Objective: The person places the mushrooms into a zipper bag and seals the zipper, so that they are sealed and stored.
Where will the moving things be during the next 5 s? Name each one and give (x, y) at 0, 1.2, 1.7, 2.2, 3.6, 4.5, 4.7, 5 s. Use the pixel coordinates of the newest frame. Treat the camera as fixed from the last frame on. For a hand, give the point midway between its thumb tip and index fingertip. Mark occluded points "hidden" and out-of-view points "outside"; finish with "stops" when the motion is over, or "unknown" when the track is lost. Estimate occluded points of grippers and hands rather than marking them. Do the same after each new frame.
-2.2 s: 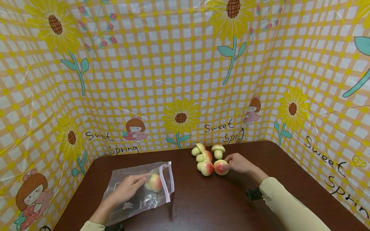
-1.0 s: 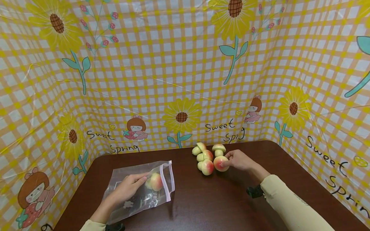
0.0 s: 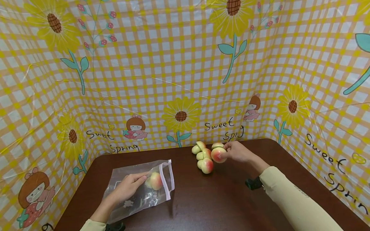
yellow and red mushroom: (219, 155) (202, 155) (194, 158) (187, 162) (170, 172) (162, 177) (162, 177) (159, 178)
yellow and red mushroom: (154, 181) (154, 181) (154, 181) (154, 181) (154, 181) (148, 190) stops
right hand: (230, 154) (212, 154) (205, 156) (199, 162) (181, 172) (176, 174) (177, 176) (174, 175)

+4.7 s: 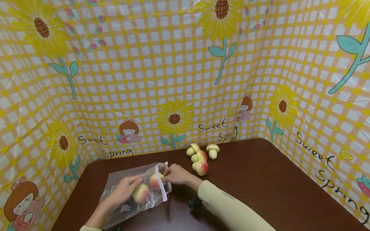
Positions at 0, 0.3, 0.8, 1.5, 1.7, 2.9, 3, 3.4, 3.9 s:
yellow and red mushroom: (156, 181) (153, 182) (149, 184) (144, 187) stops
yellow and red mushroom: (142, 194) (142, 194) (136, 198) (132, 202) stops
right hand: (171, 179) (168, 178) (166, 183) (167, 183) (167, 182) (181, 170) (182, 168) (189, 165) (196, 160)

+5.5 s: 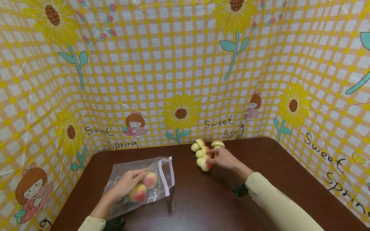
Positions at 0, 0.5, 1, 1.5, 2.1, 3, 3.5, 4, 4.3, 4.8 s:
right hand: (215, 156) (216, 158) (216, 160) (216, 161) (216, 163) (216, 162) (215, 164) (215, 165) (215, 165) (209, 164)

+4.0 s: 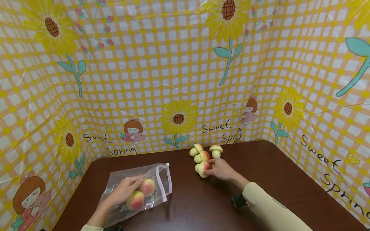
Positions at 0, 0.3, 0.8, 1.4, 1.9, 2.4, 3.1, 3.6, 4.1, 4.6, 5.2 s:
yellow and red mushroom: (203, 169) (202, 168) (195, 167) (187, 167) (183, 168) (178, 169) (172, 172) (168, 174) (163, 176) (158, 179) (155, 182)
right hand: (213, 169) (214, 169) (207, 168) (198, 167) (194, 168) (188, 168) (182, 170) (177, 172) (174, 176) (170, 177) (168, 181)

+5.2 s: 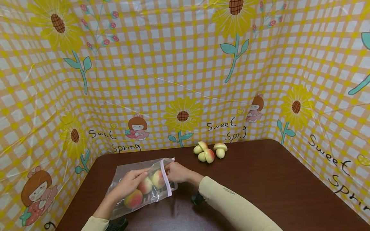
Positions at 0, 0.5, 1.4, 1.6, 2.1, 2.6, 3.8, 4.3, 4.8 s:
right hand: (172, 178) (173, 179) (179, 172) (185, 169) (196, 161) (203, 155) (215, 149) (216, 153) (218, 158)

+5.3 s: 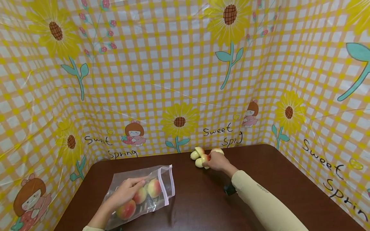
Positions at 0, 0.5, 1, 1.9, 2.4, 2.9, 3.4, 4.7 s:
yellow and red mushroom: (203, 162) (202, 162) (200, 163) (196, 162) (193, 163) (188, 164) (184, 167) (169, 176)
right hand: (215, 163) (216, 164) (213, 164) (209, 164) (205, 164) (201, 165) (197, 167) (182, 175)

